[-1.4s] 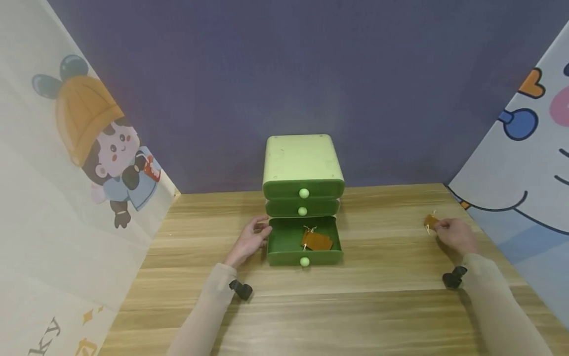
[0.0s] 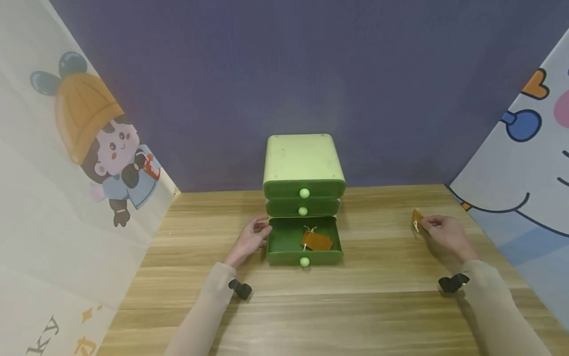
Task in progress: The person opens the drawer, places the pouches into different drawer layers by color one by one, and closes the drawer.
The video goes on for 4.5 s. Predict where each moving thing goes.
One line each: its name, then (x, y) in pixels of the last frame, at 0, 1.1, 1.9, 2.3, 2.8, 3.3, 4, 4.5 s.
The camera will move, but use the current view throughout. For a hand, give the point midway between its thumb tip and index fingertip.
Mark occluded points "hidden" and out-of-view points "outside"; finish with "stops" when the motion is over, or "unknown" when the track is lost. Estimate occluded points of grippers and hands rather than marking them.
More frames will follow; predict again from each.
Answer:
small orange-brown drawstring pouch: (418, 220) (405, 221) (395, 222) (391, 223) (384, 225) (379, 228) (371, 230) (364, 232)
right hand: (429, 223) (414, 225) (404, 227) (399, 228) (392, 230) (387, 232) (380, 235) (373, 238)

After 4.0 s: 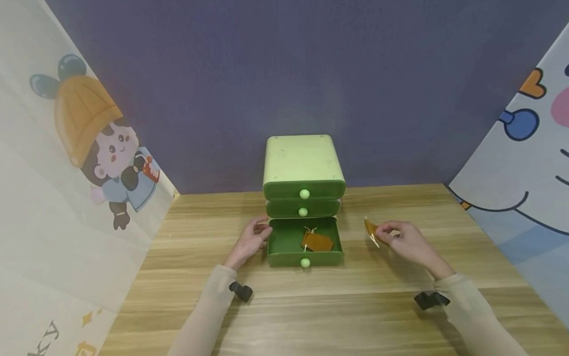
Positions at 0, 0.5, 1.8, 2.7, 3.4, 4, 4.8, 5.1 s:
small orange-brown drawstring pouch: (372, 230) (365, 232) (336, 233) (321, 233) (316, 233) (313, 233) (313, 237) (315, 238)
right hand: (380, 235) (374, 238) (346, 240) (331, 239) (325, 238) (321, 237) (322, 236) (325, 235)

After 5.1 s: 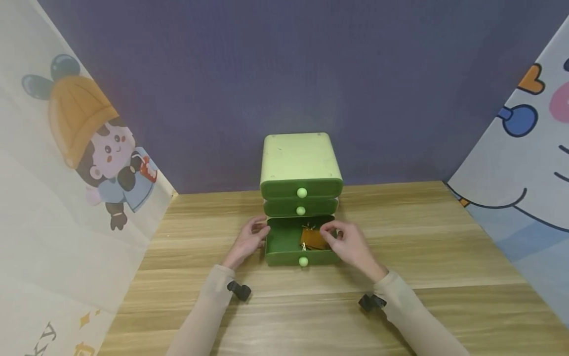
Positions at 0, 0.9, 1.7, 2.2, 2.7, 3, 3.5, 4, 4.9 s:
right hand: (323, 234) (314, 262) (305, 268) (305, 268) (305, 267) (305, 266) (305, 265) (305, 262) (305, 258)

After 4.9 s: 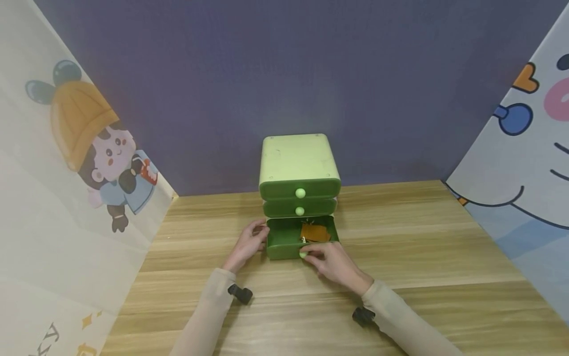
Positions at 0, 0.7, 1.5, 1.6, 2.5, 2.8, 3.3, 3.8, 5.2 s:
right hand: (304, 258) (304, 254) (304, 251) (304, 250) (303, 247) (304, 246) (303, 243) (303, 241) (302, 237)

